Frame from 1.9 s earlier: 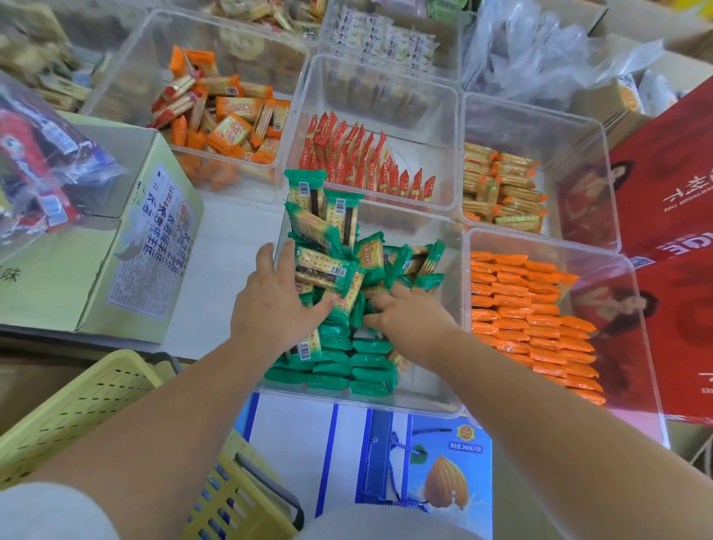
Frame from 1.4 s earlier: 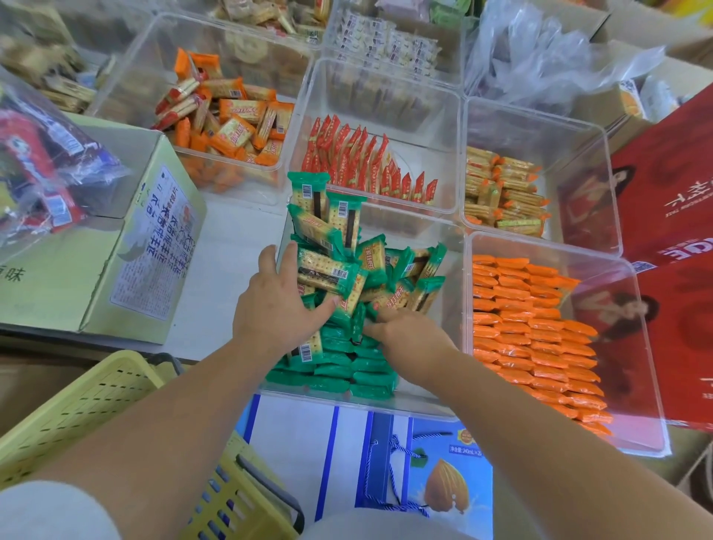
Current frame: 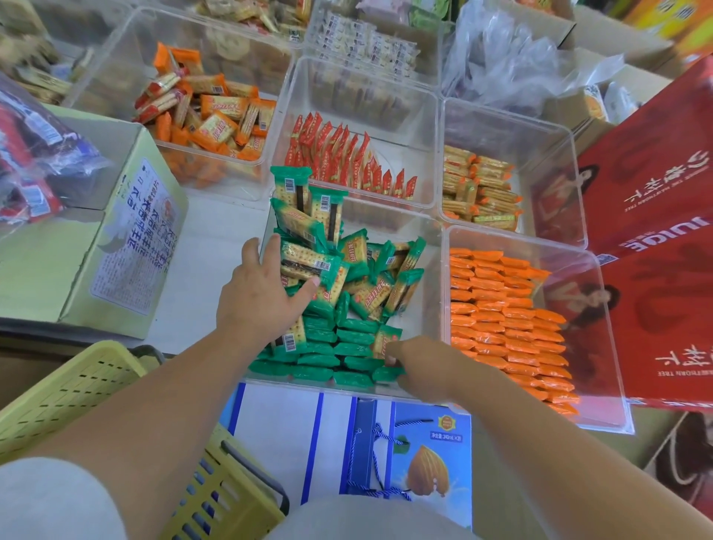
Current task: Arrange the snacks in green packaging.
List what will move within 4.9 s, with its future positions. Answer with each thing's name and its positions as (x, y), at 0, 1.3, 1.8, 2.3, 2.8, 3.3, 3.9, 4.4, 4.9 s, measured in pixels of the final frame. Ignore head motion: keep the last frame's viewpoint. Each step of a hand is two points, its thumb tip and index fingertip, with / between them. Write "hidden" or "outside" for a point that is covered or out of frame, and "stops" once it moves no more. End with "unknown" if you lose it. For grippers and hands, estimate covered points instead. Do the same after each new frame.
green cracker packet: (385, 343) (383, 371) (388, 350) stops
green cracker packet: (371, 295) (371, 295) (371, 295) (362, 300) (352, 307) (362, 306) (349, 310) stops
green cracker packet: (379, 259) (379, 259) (379, 259) (379, 259) (379, 259) (379, 259) (379, 259) (381, 273) (370, 283)
right hand: (407, 372)/(388, 363) (398, 376)/(390, 372) (391, 318)/(388, 328) (361, 290)/(367, 277) (350, 314)/(336, 287) (366, 308)/(374, 319) (349, 304)/(361, 314) (358, 292)/(374, 276) (366, 314)/(351, 289)

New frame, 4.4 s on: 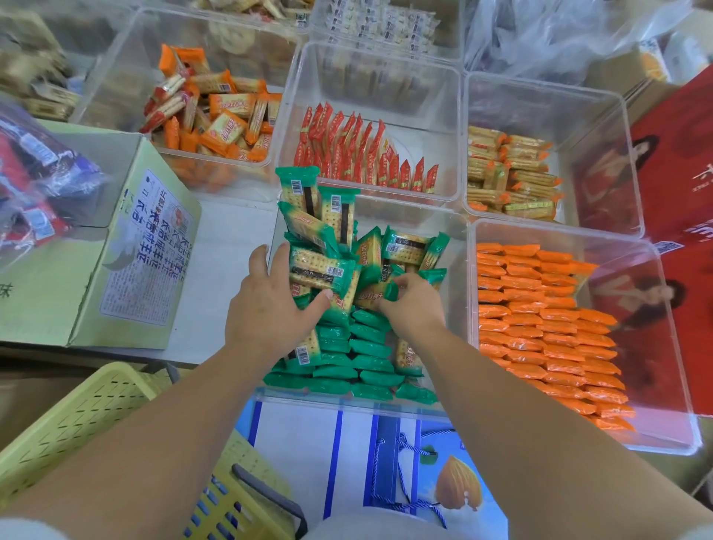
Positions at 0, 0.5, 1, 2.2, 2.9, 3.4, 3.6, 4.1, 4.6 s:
green cracker packet: (431, 277) (431, 277) (431, 277) (431, 277) (431, 277) (430, 265) (423, 279) (400, 278) (396, 299)
green cracker packet: (392, 289) (376, 306) (364, 303) hidden hidden hidden hidden hidden hidden
left hand: (329, 289)/(281, 241) (330, 289)/(283, 241) (329, 289)/(281, 242) (388, 350)/(367, 291) (387, 343)/(381, 284) (387, 343)/(377, 295) (383, 333)/(375, 298) (351, 319)/(365, 296) (355, 306)/(362, 301)
right hand: (376, 296)/(393, 277) (386, 320)/(369, 293) (357, 311)/(366, 297) (395, 268)/(399, 254) (407, 312)/(397, 315) (415, 287)/(408, 275) (416, 288)/(430, 263) (411, 275)/(410, 270) (382, 265)/(397, 281)

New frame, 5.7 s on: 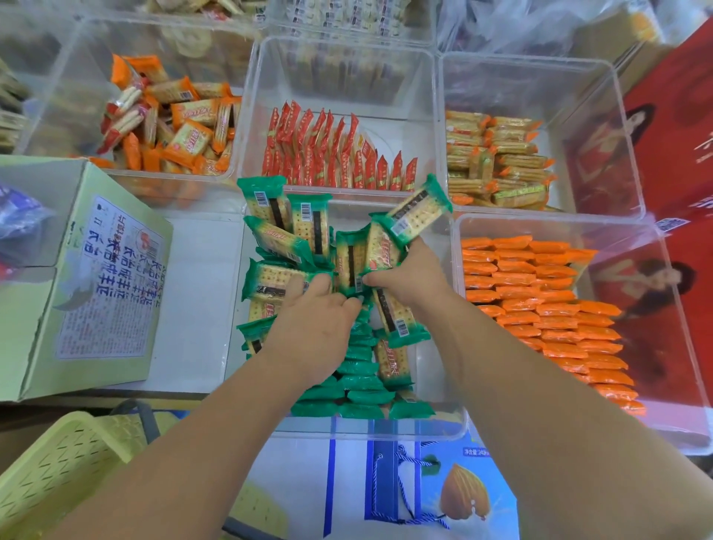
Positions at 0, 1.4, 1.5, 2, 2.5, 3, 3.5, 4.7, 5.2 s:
green cracker packet: (414, 212) (406, 195) stops
green cracker packet: (396, 315) (396, 357) stops
green cracker packet: (351, 259) (351, 259) (351, 259) (348, 275) (348, 287) (375, 275) (352, 293) (355, 301) (355, 301)
left hand: (342, 316)/(349, 311) (362, 362)/(355, 304) (365, 359)/(354, 298) (364, 363)/(349, 310) (364, 365)/(350, 310) (368, 362)/(347, 313) (364, 362)/(344, 307) (368, 354)/(368, 310) (381, 342)/(375, 298)
right hand: (361, 279)/(389, 244) (382, 327)/(365, 292) (389, 322)/(355, 295) (374, 274)/(354, 258) (359, 292)/(346, 268) (366, 288)/(367, 263) (362, 297)/(366, 292) (364, 274)/(357, 256) (360, 281)/(349, 270)

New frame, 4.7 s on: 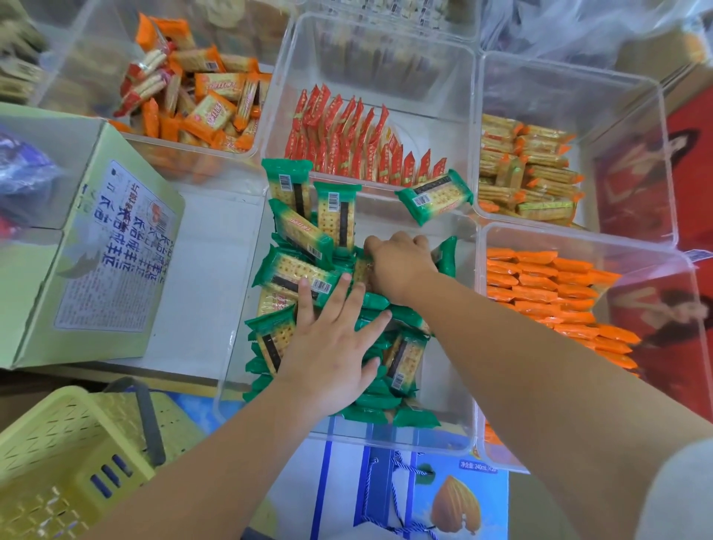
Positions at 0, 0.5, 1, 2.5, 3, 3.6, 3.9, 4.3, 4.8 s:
green cracker packet: (363, 271) (369, 280) (372, 285) hidden hidden hidden hidden hidden hidden
green cracker packet: hidden hidden (414, 274) (414, 274) (420, 272) (401, 249) (382, 263) (380, 272) (380, 272)
left hand: (377, 356)/(381, 310) (393, 345)/(390, 299) (345, 398)/(339, 364) (404, 309)/(372, 259) (405, 325)/(371, 268) (381, 325)/(360, 273) (373, 329)/(372, 265) (378, 326)/(368, 266) (376, 325)/(366, 268)
right hand: (378, 273)/(373, 253) (376, 279)/(365, 267) (384, 316)/(398, 345) (430, 290)/(428, 279) (414, 282)/(420, 265) (394, 257)/(397, 242) (386, 271)/(380, 257) (399, 270)/(402, 261) (398, 254)/(402, 249)

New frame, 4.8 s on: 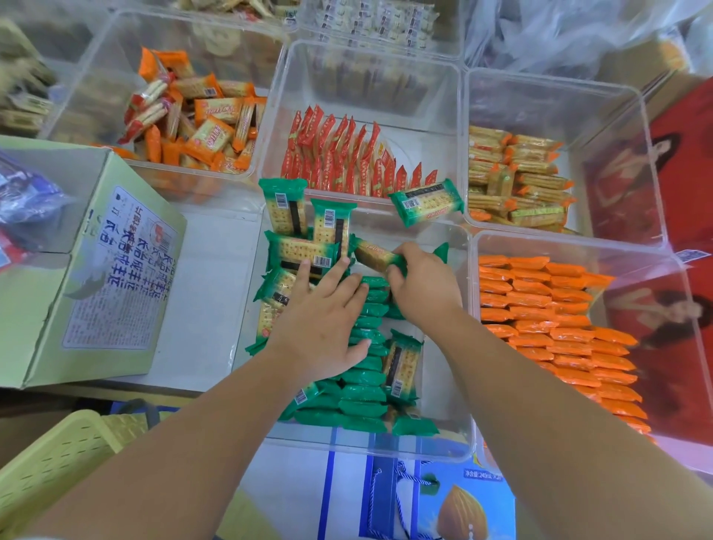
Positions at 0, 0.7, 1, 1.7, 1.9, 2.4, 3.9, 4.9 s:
green cracker packet: (440, 253) (440, 253) (436, 266) (427, 295) (425, 261) (363, 254) hidden hidden
green cracker packet: (377, 256) (370, 269) (374, 273) (374, 273) (374, 273) hidden hidden hidden
green cracker packet: hidden hidden (400, 284) (400, 284) (400, 284) hidden (418, 260) (370, 243)
left hand: (373, 334)/(362, 280) (372, 337)/(361, 272) (373, 335)/(362, 276) (373, 337)/(362, 277) (374, 337)/(363, 277) (372, 338)/(361, 279) (393, 315)/(374, 255) (372, 314)/(361, 256)
right hand: (393, 264)/(397, 259) (382, 278)/(363, 261) (427, 268)/(423, 262) (421, 295)/(431, 271) (417, 258)/(440, 248) (384, 249)/(382, 253) (419, 265)/(418, 249) (368, 236)/(371, 258)

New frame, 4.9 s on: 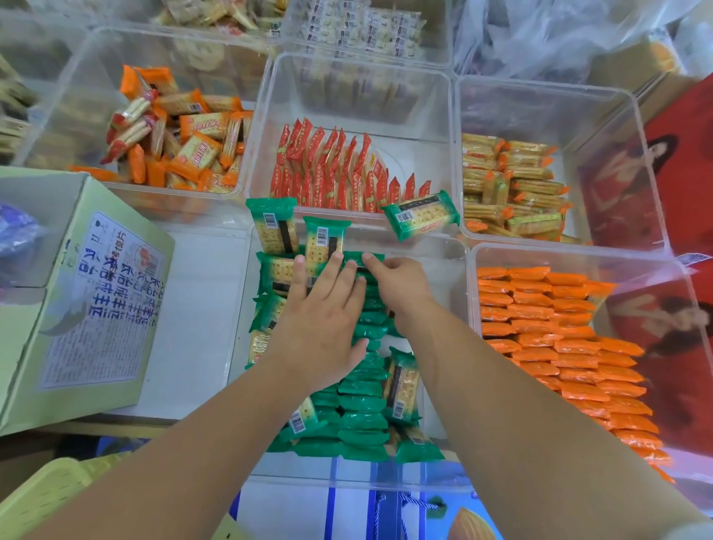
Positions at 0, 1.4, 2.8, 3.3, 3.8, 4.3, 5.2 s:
green cracker packet: (421, 215) (434, 323) (534, 438) (551, 455) (486, 374) (401, 403) hidden
green cracker packet: (403, 387) (403, 387) (406, 411) (433, 427) (424, 433) hidden hidden
left hand: (369, 335)/(356, 274) (371, 473)/(349, 426) (415, 388)/(405, 375) (423, 439)/(429, 406) (437, 474)/(420, 418) (415, 522)/(396, 454) (415, 501)/(400, 387)
right hand: (362, 252)/(367, 274) (430, 335)/(424, 303) (546, 442)/(541, 432) (563, 451)/(567, 447) (494, 380)/(481, 358) (417, 402)/(403, 388) (394, 387)/(400, 358)

